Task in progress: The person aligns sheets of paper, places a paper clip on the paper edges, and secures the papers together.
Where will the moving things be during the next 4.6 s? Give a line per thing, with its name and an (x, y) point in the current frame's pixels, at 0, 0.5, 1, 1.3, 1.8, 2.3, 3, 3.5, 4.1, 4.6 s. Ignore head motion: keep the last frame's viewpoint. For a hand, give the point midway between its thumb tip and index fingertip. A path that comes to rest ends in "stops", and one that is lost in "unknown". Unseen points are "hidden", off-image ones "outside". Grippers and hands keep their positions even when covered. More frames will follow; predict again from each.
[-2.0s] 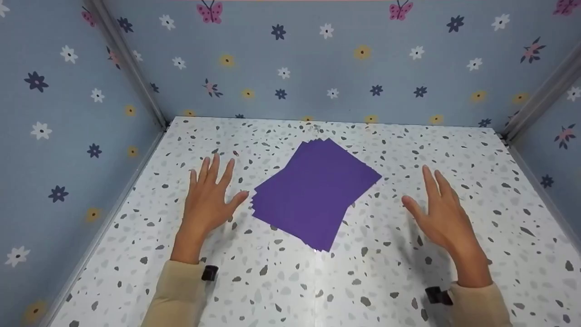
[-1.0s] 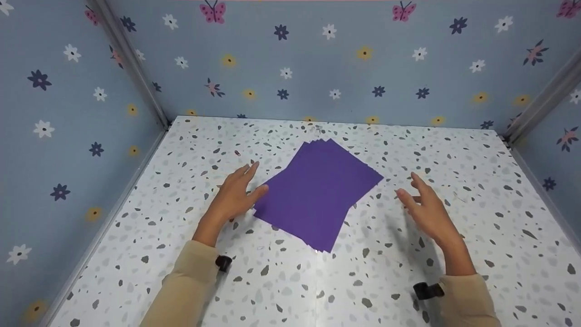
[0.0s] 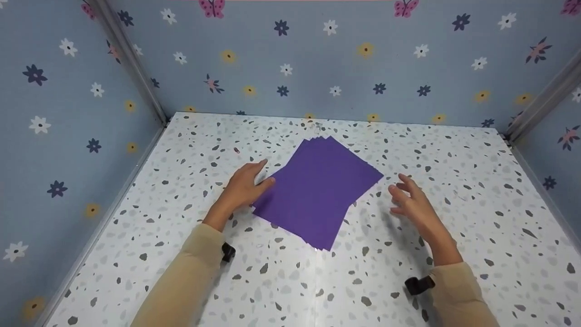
right hand: (388, 175) (381, 175) (374, 174) (371, 173) (364, 171) (355, 171) (346, 176) (342, 178) stops

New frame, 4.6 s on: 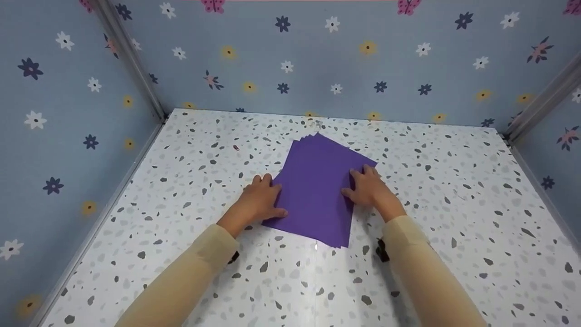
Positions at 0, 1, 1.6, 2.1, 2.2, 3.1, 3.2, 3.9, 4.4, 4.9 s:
left hand: (277, 195) (279, 199) (280, 200) (281, 200) (281, 200) (282, 203) (282, 203) (281, 198) (278, 183) (274, 171)
right hand: (341, 174) (341, 171) (341, 171) (340, 170) (341, 170) (340, 169) (340, 169) (344, 163) (360, 154) (365, 162)

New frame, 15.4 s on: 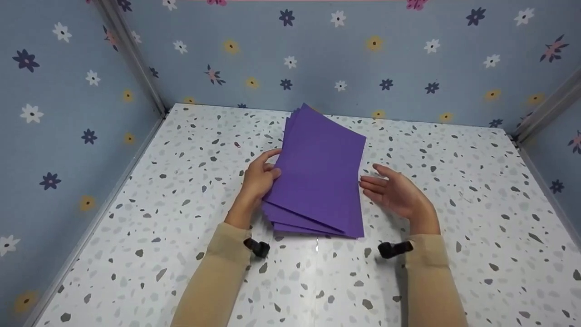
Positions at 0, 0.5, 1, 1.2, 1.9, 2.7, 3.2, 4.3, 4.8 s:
stack of purple paper sheets: (319, 174) (322, 171) (323, 167) (324, 165) (326, 162) (326, 158) (328, 153) (330, 145) (332, 142)
left hand: (274, 157) (276, 154) (277, 152) (277, 151) (278, 150) (277, 147) (278, 143) stops
right hand: (369, 163) (366, 163) (366, 156) (367, 155) (365, 151) (364, 146) (367, 143) (371, 138) (374, 135)

